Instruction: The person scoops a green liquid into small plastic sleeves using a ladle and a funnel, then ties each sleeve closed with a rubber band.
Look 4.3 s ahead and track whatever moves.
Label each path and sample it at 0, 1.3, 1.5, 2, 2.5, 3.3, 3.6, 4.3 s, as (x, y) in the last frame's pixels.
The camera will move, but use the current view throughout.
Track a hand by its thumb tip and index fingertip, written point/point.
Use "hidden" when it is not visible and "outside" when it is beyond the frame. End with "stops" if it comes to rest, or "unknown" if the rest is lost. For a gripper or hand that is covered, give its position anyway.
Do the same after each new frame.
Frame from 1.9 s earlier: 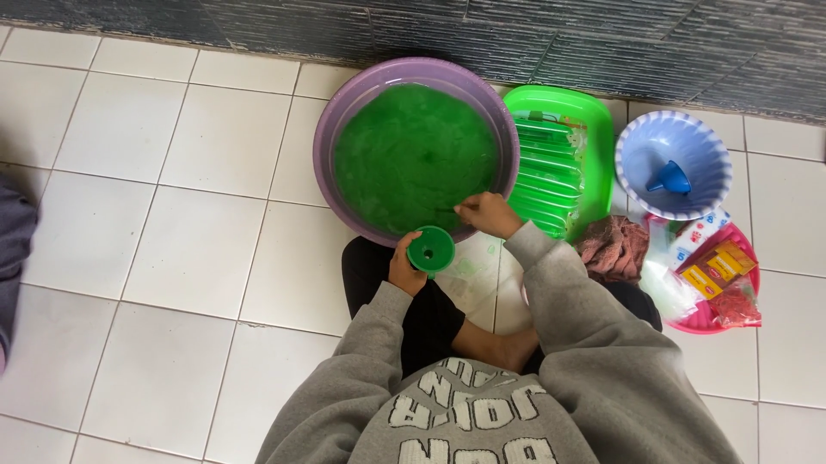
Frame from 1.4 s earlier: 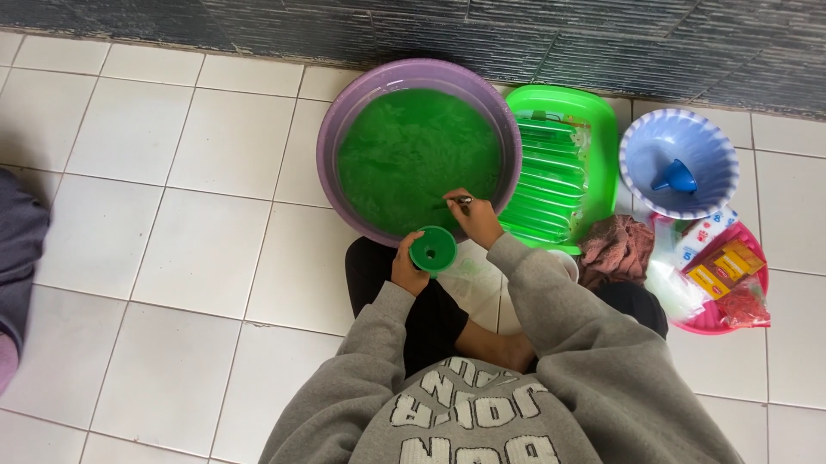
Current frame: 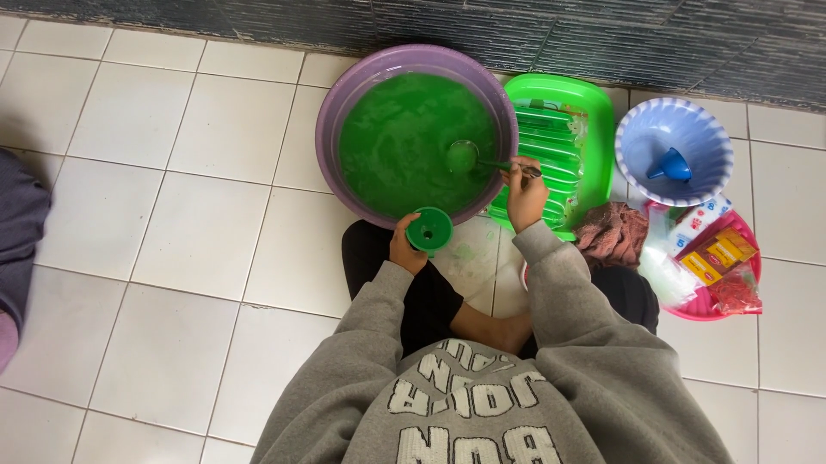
green funnel: (429, 229) (447, 206) (447, 205) (451, 200) (428, 207) (441, 215) (439, 212) (443, 201)
metal ladle: (490, 164) (523, 199) (530, 210) (537, 200) (500, 178) (497, 177) (499, 176) (511, 197)
left hand: (422, 235)/(413, 214) (436, 215)/(423, 177) (435, 211)/(424, 174) (440, 212)/(431, 169) (447, 226)/(419, 192) (449, 234)/(430, 192) (448, 233)/(427, 192) (456, 211)/(424, 165)
right hand: (517, 164)/(513, 160) (595, 212)/(589, 205) (602, 243)/(599, 232) (599, 274)/(595, 269) (509, 202)/(500, 196) (541, 177)/(536, 173) (553, 177)/(546, 171) (576, 218)/(569, 212)

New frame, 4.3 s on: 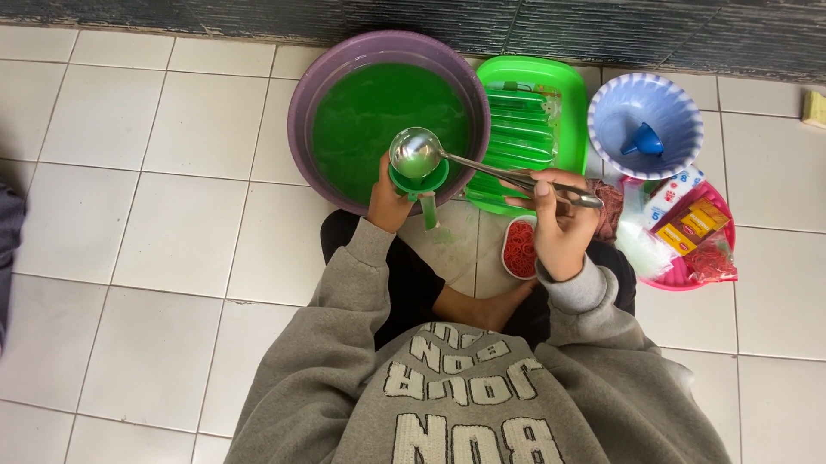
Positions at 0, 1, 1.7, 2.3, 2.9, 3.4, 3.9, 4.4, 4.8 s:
green funnel: (419, 180) (403, 174) (412, 189) (414, 190) (401, 189) (403, 179) (429, 197) (446, 218) (450, 221)
metal ladle: (480, 168) (491, 145) (469, 156) (469, 150) (466, 190) (472, 186) (503, 196) (492, 253) (448, 232)
left hand: (433, 190)/(399, 145) (421, 197)/(391, 156) (424, 207)/(400, 164) (426, 211)/(403, 168) (420, 207)/(393, 163) (423, 201)/(393, 154) (435, 207)/(414, 161) (437, 221)/(414, 180) (444, 226)/(433, 183)
right hand: (544, 184)/(538, 179) (523, 180)/(520, 177) (495, 167)/(492, 164) (525, 163)/(517, 161) (512, 215)/(507, 209) (501, 202)/(496, 200) (547, 224)/(542, 219) (518, 271)/(513, 268) (482, 282)/(472, 280)

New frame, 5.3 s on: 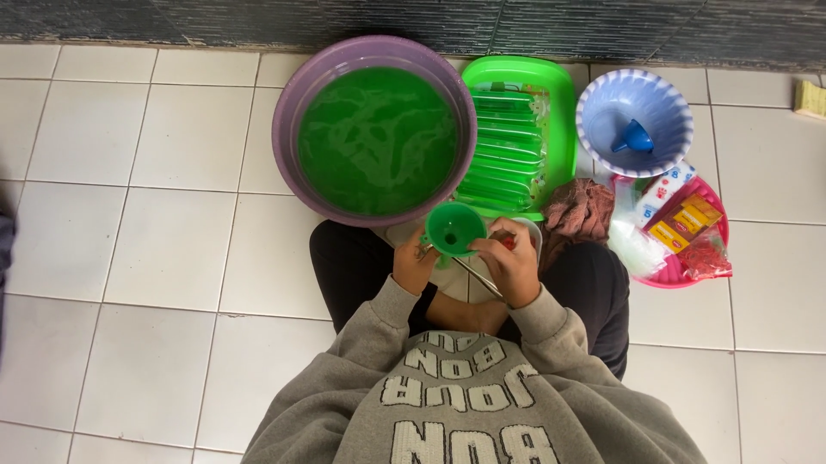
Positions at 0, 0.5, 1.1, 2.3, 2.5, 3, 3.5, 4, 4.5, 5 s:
green funnel: (456, 229) (481, 223) (468, 233) stops
clear plastic sleeve: (441, 260) (416, 245) (416, 230) (413, 209) (415, 220) (438, 236) (458, 256) (469, 307) (480, 263) (485, 287)
left hand: (438, 245)/(428, 220) (441, 238)/(432, 220) (419, 214)/(401, 194) (420, 180)/(401, 164) (420, 189)/(404, 172) (454, 204)/(438, 178) (468, 230)/(464, 204) (500, 273)/(485, 272) (501, 247)/(492, 250) (485, 258)/(475, 271)
right hand: (475, 245)/(471, 245) (483, 231)/(488, 228) (430, 228)/(427, 216) (419, 194)/(411, 197) (427, 198)/(424, 192) (446, 211)/(441, 198) (469, 217)/(464, 214) (476, 281)/(471, 286) (465, 258)/(493, 241) (503, 282)/(473, 259)

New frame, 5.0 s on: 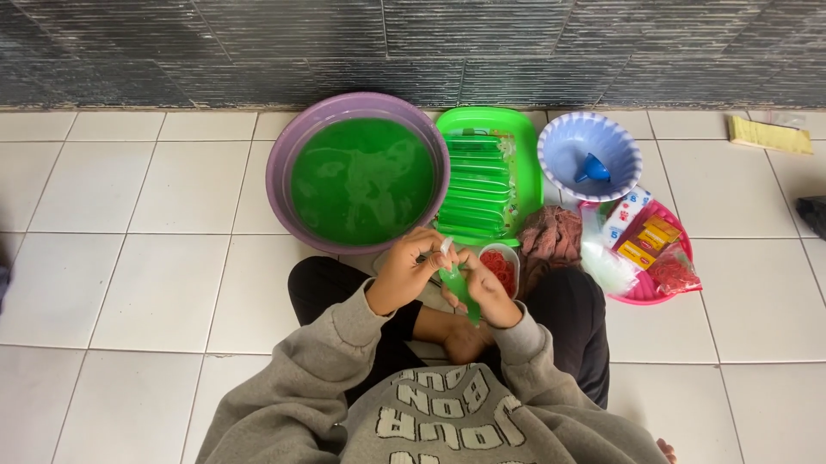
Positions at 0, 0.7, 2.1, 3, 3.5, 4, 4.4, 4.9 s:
clear plastic sleeve: (458, 286) (448, 290) (444, 289) (469, 274) (455, 290) (455, 305) (451, 328) (463, 275)
left hand: (454, 254)/(448, 270) (437, 251)/(433, 277) (429, 231)/(433, 254) (474, 242)/(477, 259) (457, 246)/(462, 258) (445, 258)/(452, 271) (456, 263)/(467, 268) (470, 247)/(468, 259)
right hand: (474, 280)/(448, 265) (438, 290)/(438, 282) (452, 307)/(435, 292) (490, 257)/(499, 264) (489, 245)/(492, 245) (472, 256)/(478, 260) (514, 230)/(509, 228) (494, 283)/(488, 277)

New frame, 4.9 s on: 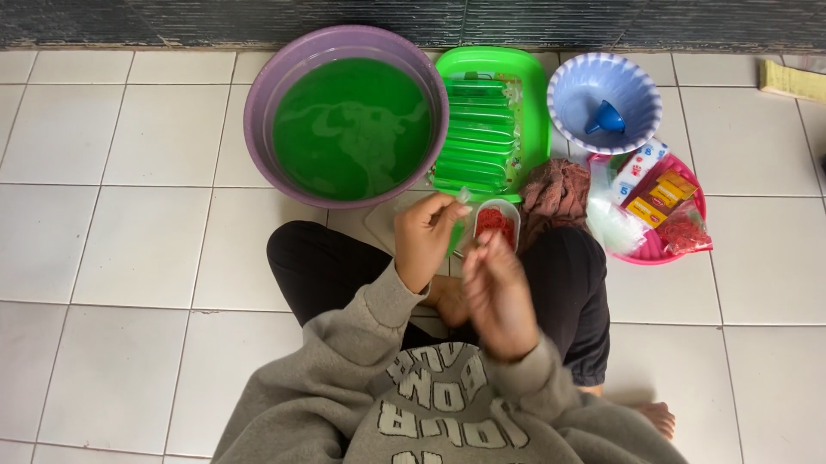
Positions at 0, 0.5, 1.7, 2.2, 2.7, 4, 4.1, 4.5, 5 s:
clear plastic sleeve: (457, 232) (503, 266) (535, 298) (486, 227) (441, 265) (442, 253) (437, 225) (444, 252) (439, 227)
red rubber band: hidden hidden (493, 293) (488, 258) (483, 226) (436, 227) (437, 223) (468, 219) (443, 226)
left hand: (466, 201)/(463, 215) (488, 230)/(479, 246) (529, 248)/(515, 263) (492, 212)/(484, 232) (478, 207)/(468, 226) (419, 195)/(419, 207) (418, 199)/(417, 208) (426, 203)/(431, 212) (437, 207)/(440, 221)
right hand: (492, 243)/(485, 236) (533, 200)/(512, 229) (484, 332)/(467, 333) (532, 286)/(511, 297) (514, 230)/(495, 251) (459, 270)/(452, 269) (470, 271)/(457, 268) (472, 232)/(457, 211) (436, 232)/(436, 233)

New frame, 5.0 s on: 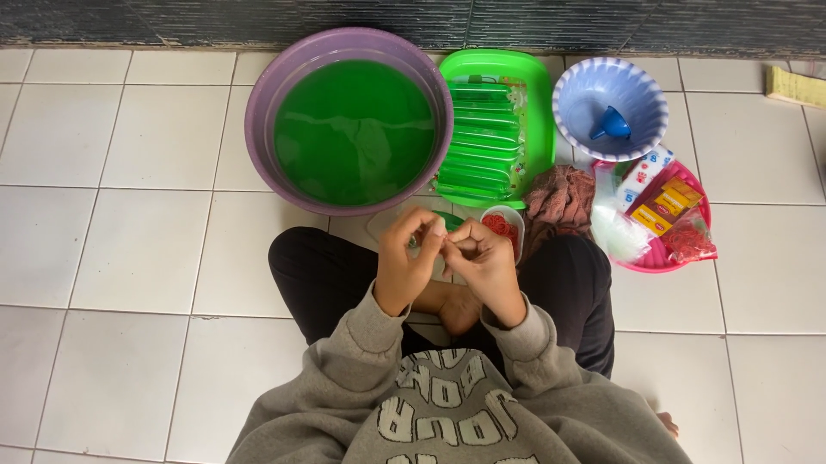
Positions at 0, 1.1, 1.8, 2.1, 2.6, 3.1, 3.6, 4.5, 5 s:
clear plastic sleeve: (444, 240) (457, 227) (460, 238) (446, 218) (455, 239) (445, 232) (469, 262) (456, 231) (477, 262)
red rubber band: (448, 238) (445, 235) (474, 227) (468, 230) (457, 231) (453, 231) (470, 256) (464, 239) (471, 231)
left hand: (442, 221)/(446, 235) (444, 206)/(448, 217) (448, 236)/(452, 235) (443, 234)/(435, 232) (442, 231)/(446, 222) (441, 229)/(456, 236) (460, 243)/(461, 255) (454, 233)/(465, 246) (460, 243)/(454, 231)
right hand: (441, 244)/(440, 245) (459, 265)/(461, 262) (470, 237)/(493, 201) (454, 235)/(492, 213) (486, 241)/(479, 219) (496, 252)/(473, 230) (500, 252)/(481, 270) (501, 230)/(472, 190) (466, 247)/(473, 209)

